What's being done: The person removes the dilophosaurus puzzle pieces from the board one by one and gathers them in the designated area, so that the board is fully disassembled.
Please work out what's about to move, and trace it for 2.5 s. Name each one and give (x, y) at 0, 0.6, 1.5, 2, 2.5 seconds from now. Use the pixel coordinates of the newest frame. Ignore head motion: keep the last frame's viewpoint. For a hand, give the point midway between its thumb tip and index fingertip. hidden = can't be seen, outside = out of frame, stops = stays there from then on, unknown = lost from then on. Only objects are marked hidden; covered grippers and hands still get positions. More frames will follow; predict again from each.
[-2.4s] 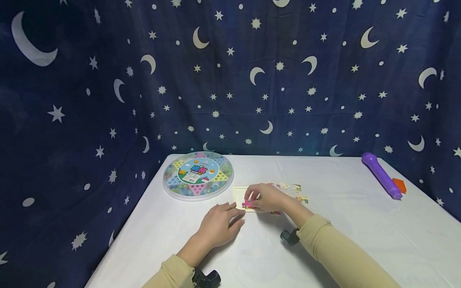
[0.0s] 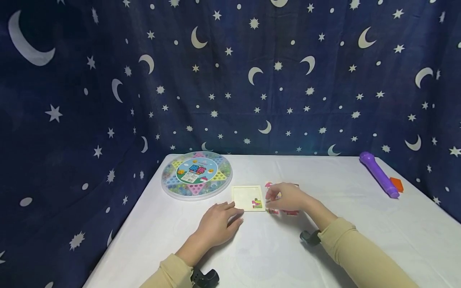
right hand: (269, 205) (258, 206) (258, 201) (263, 200) unknown

